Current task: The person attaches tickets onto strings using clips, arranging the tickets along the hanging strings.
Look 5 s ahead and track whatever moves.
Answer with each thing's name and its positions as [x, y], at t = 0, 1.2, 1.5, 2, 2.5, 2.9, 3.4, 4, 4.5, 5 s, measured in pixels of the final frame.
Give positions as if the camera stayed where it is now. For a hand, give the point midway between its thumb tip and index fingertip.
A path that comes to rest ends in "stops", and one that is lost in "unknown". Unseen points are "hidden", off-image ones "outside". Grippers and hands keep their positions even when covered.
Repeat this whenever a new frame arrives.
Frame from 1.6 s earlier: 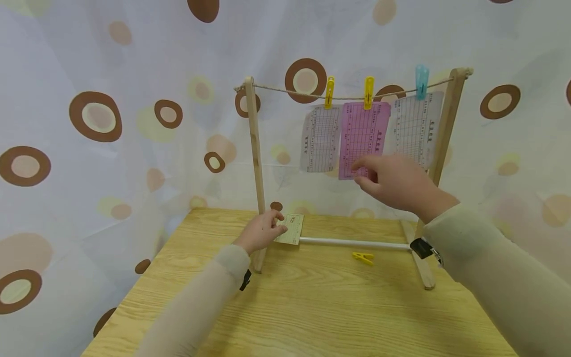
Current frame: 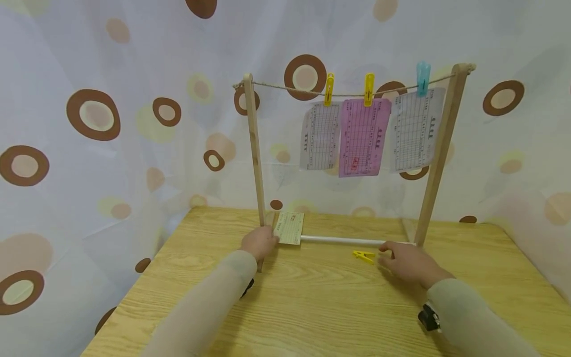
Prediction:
pale yellow paper ticket: [289, 228] [302, 234] [303, 233] [304, 239] [302, 225] [300, 221] [293, 210] [279, 192] [275, 166] [278, 143]
yellow plastic clip: [364, 256] [363, 257] [365, 258] [365, 254] [365, 234] [362, 223] [358, 202] [347, 167] [323, 116] [302, 86]
left hand: [284, 238] [297, 235] [295, 232] [291, 238] [294, 230] [292, 223] [284, 216] [267, 203] [262, 180] [265, 158]
right hand: [380, 252] [371, 257] [375, 254] [373, 250] [372, 233] [370, 220] [367, 199] [360, 165] [337, 113] [318, 80]

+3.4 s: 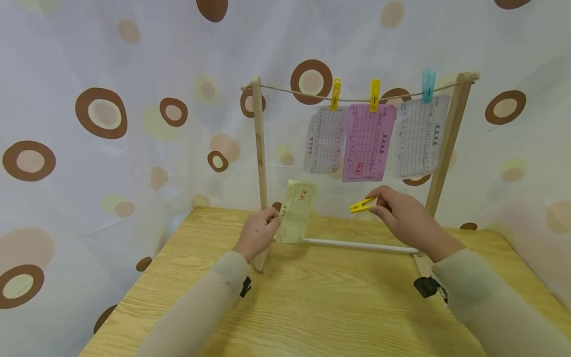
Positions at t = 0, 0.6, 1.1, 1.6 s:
pale yellow paper ticket: [296, 212] [283, 194] [281, 168] [284, 145]
yellow plastic clip: [362, 205] [354, 169] [331, 119] [312, 90]
left hand: [287, 218] [271, 205] [267, 181] [270, 160]
right hand: [371, 203] [365, 169] [344, 117] [325, 85]

